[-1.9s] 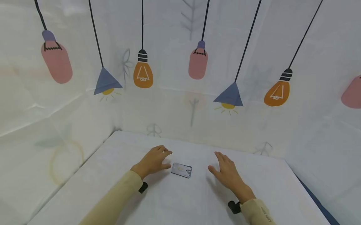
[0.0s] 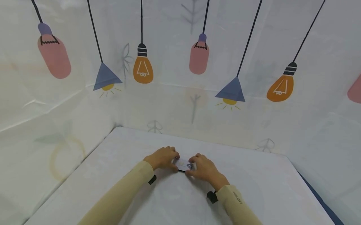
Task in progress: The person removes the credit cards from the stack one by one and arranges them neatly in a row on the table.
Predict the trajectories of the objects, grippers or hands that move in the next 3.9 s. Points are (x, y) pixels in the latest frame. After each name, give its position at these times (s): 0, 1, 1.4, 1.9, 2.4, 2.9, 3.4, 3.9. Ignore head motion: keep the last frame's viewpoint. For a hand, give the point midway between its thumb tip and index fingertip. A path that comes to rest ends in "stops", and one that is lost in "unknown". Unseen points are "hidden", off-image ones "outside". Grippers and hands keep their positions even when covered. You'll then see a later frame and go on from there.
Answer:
silver credit card: (183, 165) (162, 166) (158, 172) (155, 174) (155, 175) (155, 176) (158, 177) (158, 177)
left hand: (178, 167) (156, 168) (150, 173) (149, 176) (148, 177) (149, 176) (163, 166) (175, 167)
right hand: (188, 170) (167, 171) (161, 177) (159, 179) (159, 180) (160, 179) (171, 166) (190, 167)

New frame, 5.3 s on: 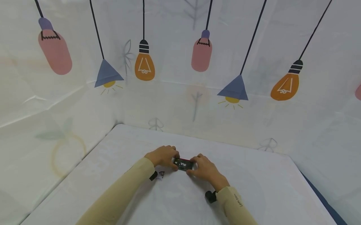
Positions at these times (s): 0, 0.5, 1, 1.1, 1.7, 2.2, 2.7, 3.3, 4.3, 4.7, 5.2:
black VIP card: (183, 164) (184, 163) (184, 163) (183, 163) (181, 165) (178, 168) (176, 171) (175, 176) stops
left hand: (178, 167) (179, 165) (178, 165) (178, 165) (175, 167) (173, 170) (171, 173) (169, 178) (170, 175) (173, 168) (178, 165)
right hand: (189, 170) (190, 168) (190, 168) (189, 168) (187, 170) (185, 173) (182, 176) (180, 181) (182, 178) (192, 171) (193, 168)

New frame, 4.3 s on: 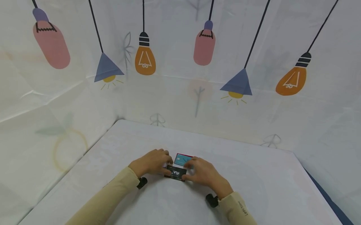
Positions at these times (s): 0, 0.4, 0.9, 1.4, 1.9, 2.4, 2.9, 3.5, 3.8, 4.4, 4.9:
turquoise VIP card: (183, 160) (183, 160) (183, 160) (185, 161) (185, 161) (185, 161) (188, 160) (190, 161) (192, 160) (196, 164) (198, 171)
left hand: (171, 172) (175, 164) (179, 162) (180, 162) (180, 163) (179, 163) (181, 162) (184, 162) (186, 161) (190, 166) (191, 173)
right hand: (184, 174) (194, 168) (194, 165) (192, 165) (191, 165) (191, 166) (193, 164) (196, 165) (198, 165) (203, 169) (205, 175)

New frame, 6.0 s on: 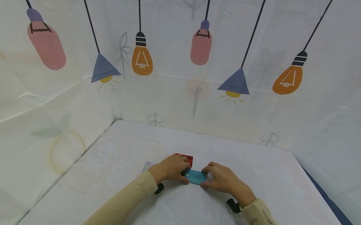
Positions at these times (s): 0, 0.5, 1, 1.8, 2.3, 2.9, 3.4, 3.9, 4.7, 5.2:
red VIP card: (188, 159) (188, 159) (188, 159) (188, 159) (179, 159) (178, 159) (178, 160) (177, 159) (181, 159) (186, 163)
left hand: (189, 180) (189, 180) (185, 167) (178, 161) (178, 161) (178, 162) (177, 163) (177, 162) (180, 160) (185, 161)
right hand: (202, 183) (202, 183) (204, 175) (197, 166) (190, 164) (189, 165) (189, 166) (189, 165) (191, 163) (196, 165)

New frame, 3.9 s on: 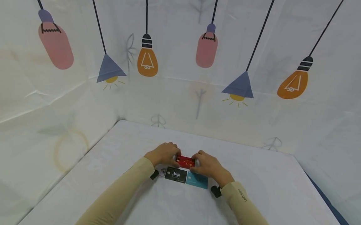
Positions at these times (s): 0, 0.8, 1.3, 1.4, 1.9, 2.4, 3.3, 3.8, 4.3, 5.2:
red VIP card: (186, 162) (189, 161) (193, 163) (195, 163) (204, 166) (213, 171) (219, 179) (221, 184) (221, 186) (221, 187)
left hand: (180, 164) (183, 162) (188, 164) (189, 164) (199, 167) (207, 172) (213, 181) (215, 185) (215, 188) (215, 188)
right hand: (191, 167) (193, 165) (198, 168) (199, 169) (210, 171) (219, 176) (226, 186) (227, 190) (227, 192) (227, 193)

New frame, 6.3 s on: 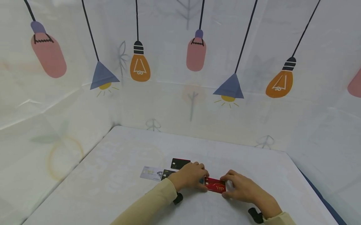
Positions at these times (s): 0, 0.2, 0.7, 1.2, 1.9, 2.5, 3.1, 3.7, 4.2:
left hand: (209, 187) (207, 183) (195, 170) (182, 164) (176, 164) stops
right hand: (222, 192) (222, 190) (221, 181) (213, 174) (194, 168) (189, 166) stops

